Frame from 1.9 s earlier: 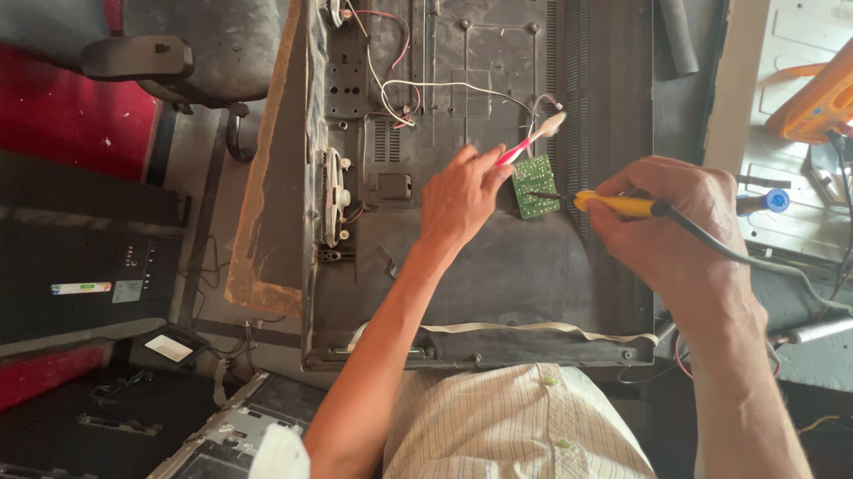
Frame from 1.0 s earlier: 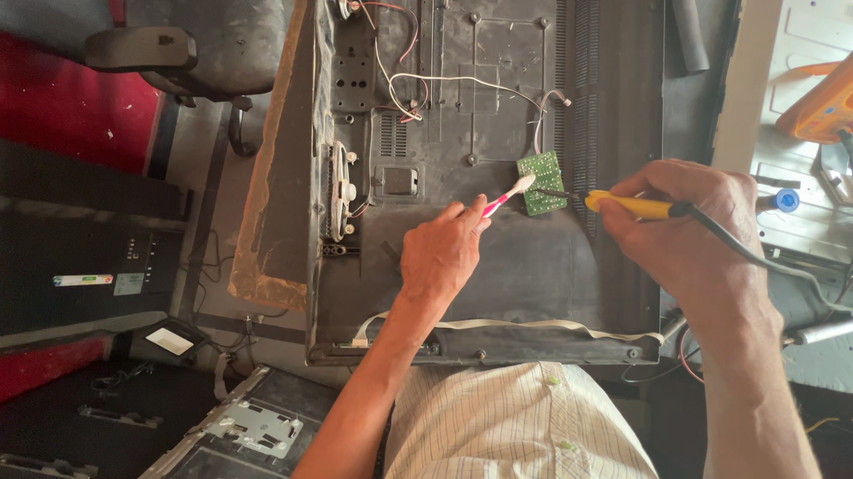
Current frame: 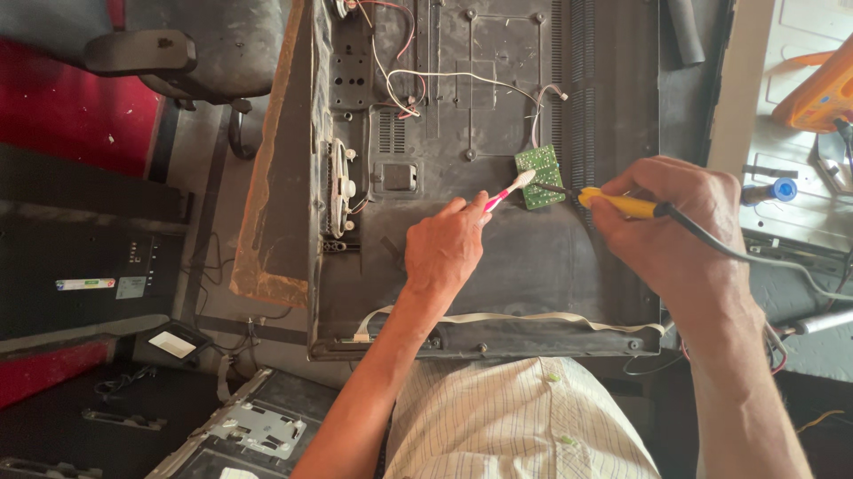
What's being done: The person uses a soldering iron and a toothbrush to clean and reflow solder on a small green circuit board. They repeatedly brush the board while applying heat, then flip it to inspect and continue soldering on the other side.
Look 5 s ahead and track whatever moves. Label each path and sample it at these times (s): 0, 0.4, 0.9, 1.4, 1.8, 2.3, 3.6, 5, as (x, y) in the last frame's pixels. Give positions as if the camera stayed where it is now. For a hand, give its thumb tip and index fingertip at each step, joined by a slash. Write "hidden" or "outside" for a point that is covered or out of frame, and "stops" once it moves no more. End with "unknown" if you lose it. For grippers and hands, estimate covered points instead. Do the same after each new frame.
yellow soldering iron: (617, 202) (621, 206) (622, 209) (629, 216) (632, 213) (625, 207) (739, 233) (831, 314)
pink and white toothbrush: (492, 202) (493, 202) (493, 202) (500, 207) (494, 209) (491, 214) (468, 174) (468, 174)
small green circuit board: (540, 177) (540, 177) (540, 177) (540, 177) (539, 177) (531, 175) (557, 164) outside
left hand: (485, 216)/(484, 193) (486, 215)/(484, 194) (486, 215)/(484, 194) (494, 221)/(493, 198) (484, 222)/(484, 208) (480, 226)/(480, 208) (551, 204)/(543, 126) (750, 290)/(726, 114)
right hand: (599, 202)/(611, 189) (605, 207)/(616, 194) (606, 210)/(618, 195) (617, 212)/(629, 199) (619, 206)/(632, 196) (612, 201)/(623, 190) (739, 225)/(752, 220) outside

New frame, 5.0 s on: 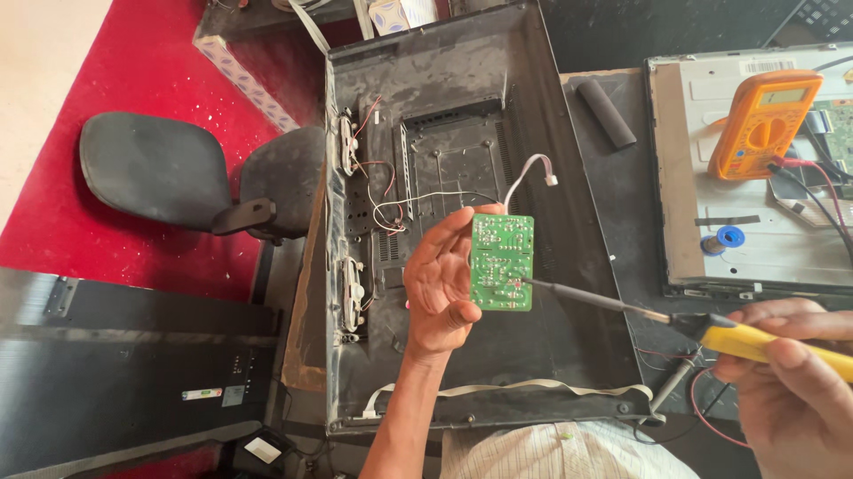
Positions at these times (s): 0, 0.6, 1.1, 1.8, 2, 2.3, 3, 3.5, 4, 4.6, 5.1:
yellow soldering iron: (733, 339) (721, 338) (717, 336) (717, 337) (730, 328) (730, 326) (713, 324) (710, 312) (640, 303) (566, 287) (551, 282)
small green circuit board: (501, 262) (501, 250) (499, 251) (501, 256) (499, 247) (502, 247) (482, 252) (497, 239) (503, 253) (497, 243) (495, 243)
left hand: (474, 318)/(469, 209) (479, 307)/(465, 197) (483, 310)/(461, 199) (501, 315)/(467, 209) (526, 290)/(481, 205) (529, 283)/(480, 176) (514, 280)/(452, 183) (519, 265)/(491, 203) (510, 282)/(492, 232) (503, 271)/(486, 223) (502, 271)/(484, 223)
right hand: (789, 362)/(778, 355) (783, 351)/(770, 344) (780, 350)/(765, 343) (777, 356)/(766, 346) (789, 350)/(775, 343) (790, 343)/(773, 341) (763, 340)/(763, 340) (755, 324)/(757, 331) (650, 300)/(656, 294) (560, 287)/(564, 274) (546, 283)/(548, 270)

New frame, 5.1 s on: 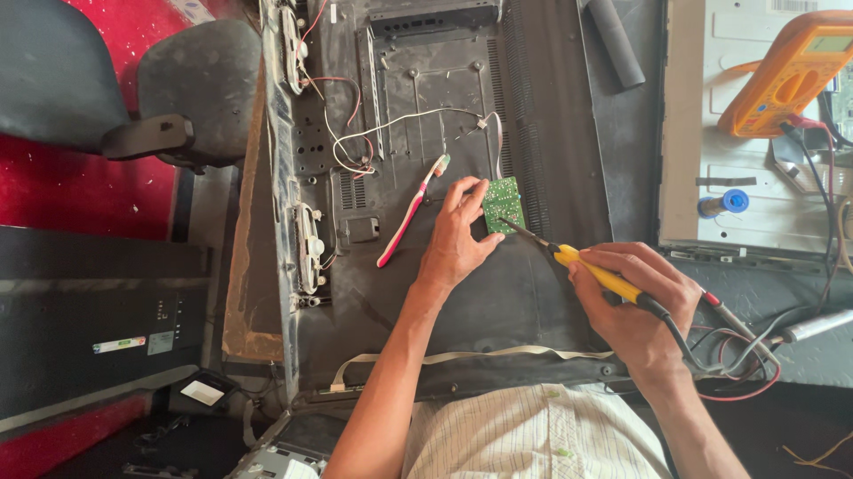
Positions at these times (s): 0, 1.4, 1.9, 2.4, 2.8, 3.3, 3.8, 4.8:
yellow soldering iron: (586, 267) (545, 246) (536, 244) (539, 241) (538, 245) (554, 250) (558, 257) (561, 255)
pink and white toothbrush: (413, 209) (413, 209) (413, 209) (415, 199) (436, 222) (462, 246) (463, 246) (463, 272)
left hand: (503, 236)/(488, 180) (498, 236)/(481, 180) (499, 236)/(480, 180) (417, 223)/(407, 193) (423, 242)/(421, 232) (439, 287)/(449, 252) (445, 283)/(454, 253) (439, 322)/(450, 281)
right hand: (579, 267)/(586, 254) (534, 241)/(541, 231) (523, 243)/(532, 233) (523, 238)/(530, 225) (522, 241)/(528, 231) (543, 246)/(554, 234) (546, 253)/(554, 241) (547, 251)/(557, 241)

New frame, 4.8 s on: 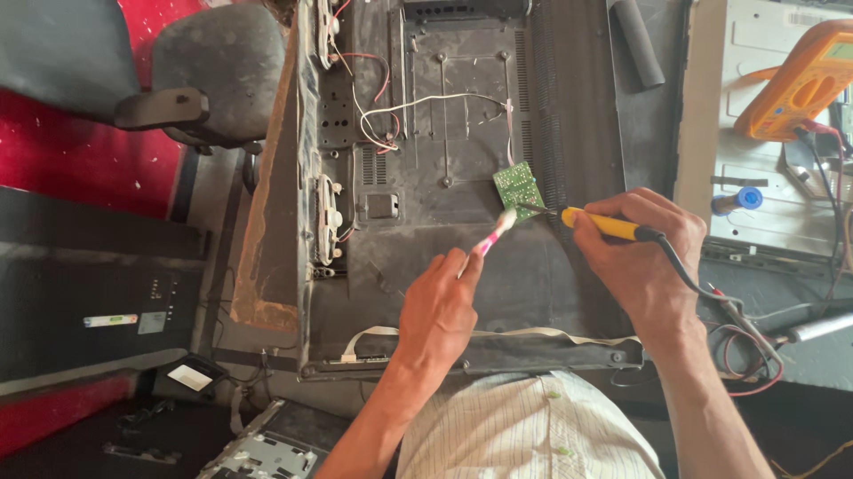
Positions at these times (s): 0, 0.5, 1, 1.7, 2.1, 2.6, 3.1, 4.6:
yellow soldering iron: (593, 222) (793, 275) outside outside outside (658, 189) (707, 241) (612, 269)
pink and white toothbrush: (482, 247) (467, 236) (472, 231) (482, 234) (480, 234) (463, 225) (467, 234) (491, 220)
small round tin of flux: hidden hidden outside outside (828, 252) (585, 221) (568, 249) (568, 249)
left hand: (458, 293)/(472, 253) (457, 267)/(461, 233) (468, 265)/(470, 228) (483, 262)/(482, 224) (480, 262)/(480, 224) (458, 258)/(452, 219) (457, 263)/(459, 226) (471, 248)/(486, 217)
right hand: (579, 217)/(589, 208) (783, 273)/(819, 272) outside outside (806, 265)/outside (583, 242)/(627, 206) (677, 265)/(689, 233) (626, 274)/(618, 250)

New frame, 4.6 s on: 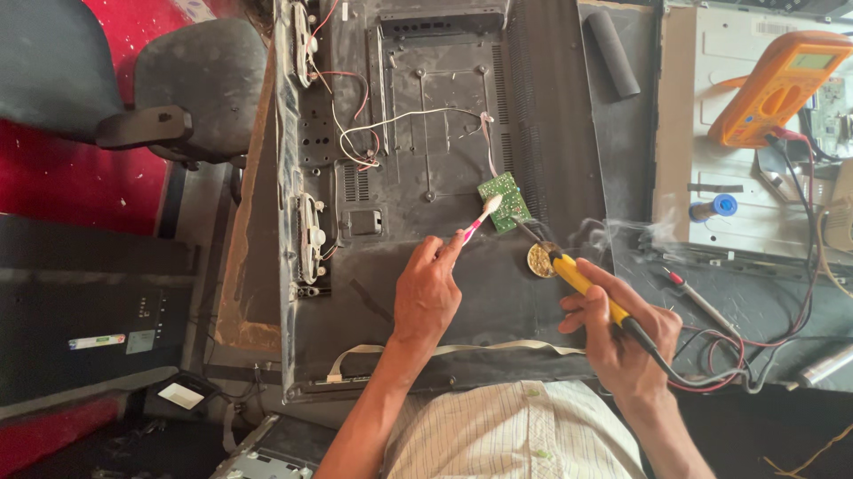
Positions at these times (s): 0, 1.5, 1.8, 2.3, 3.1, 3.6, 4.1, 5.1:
yellow soldering iron: (581, 281) (566, 254) (560, 250) (558, 237) (574, 241) (576, 245) (590, 248) (579, 234)
pink and white toothbrush: (468, 233) (469, 228) (468, 232) (467, 232) (466, 239) (463, 261) (468, 222) (467, 222)
left hand: (448, 262)/(461, 231) (445, 261)/(462, 229) (445, 263)/(462, 231) (444, 263)/(460, 231) (442, 278)/(459, 239) (443, 285)/(456, 251) (447, 255)/(462, 221) (446, 255)/(461, 220)
right hand: (594, 286)/(587, 261) (558, 252)/(559, 233) (549, 247)/(551, 230) (541, 237)/(545, 219) (560, 235)/(562, 224) (559, 238)/(563, 226) (579, 241)/(579, 227) (564, 228)/(566, 214)

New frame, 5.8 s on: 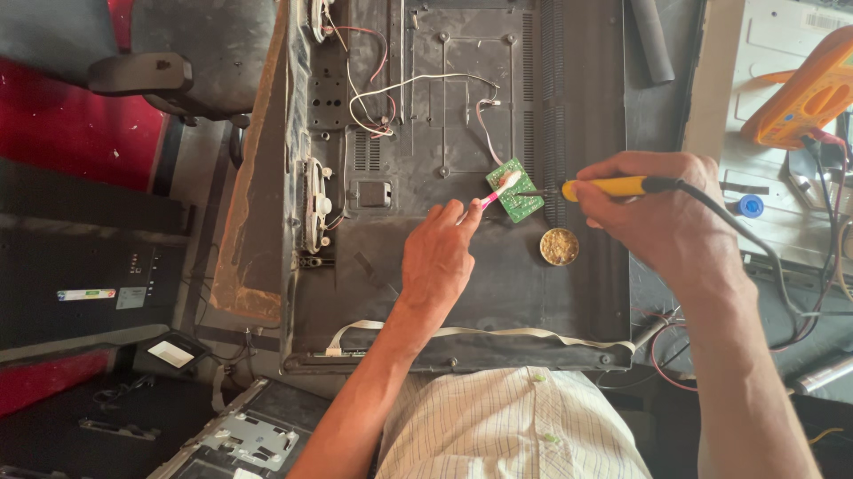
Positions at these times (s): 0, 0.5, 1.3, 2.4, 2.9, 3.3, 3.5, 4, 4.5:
yellow soldering iron: (604, 188) (616, 194) (619, 198) (640, 216) (661, 232) (648, 247) (641, 241) (621, 226) (614, 222)
pink and white toothbrush: (484, 204) (484, 204) (484, 203) (465, 215) (483, 172) (522, 166) (502, 167) (486, 211) (486, 216)
left hand: (457, 238)/(476, 201) (457, 241)/(476, 203) (455, 241)/(476, 203) (443, 255)/(459, 213) (504, 201)/(474, 167) (513, 188)/(516, 162) (502, 190)/(496, 160) (478, 231)/(477, 208) (477, 234)/(478, 211)
right hand: (582, 191)/(581, 179) (599, 200)/(596, 184) (601, 202)/(597, 190) (623, 207)/(623, 196) (652, 225)/(649, 214) (637, 241)/(637, 227) (628, 236)/(627, 223) (609, 223)/(610, 208) (600, 218)/(601, 203)

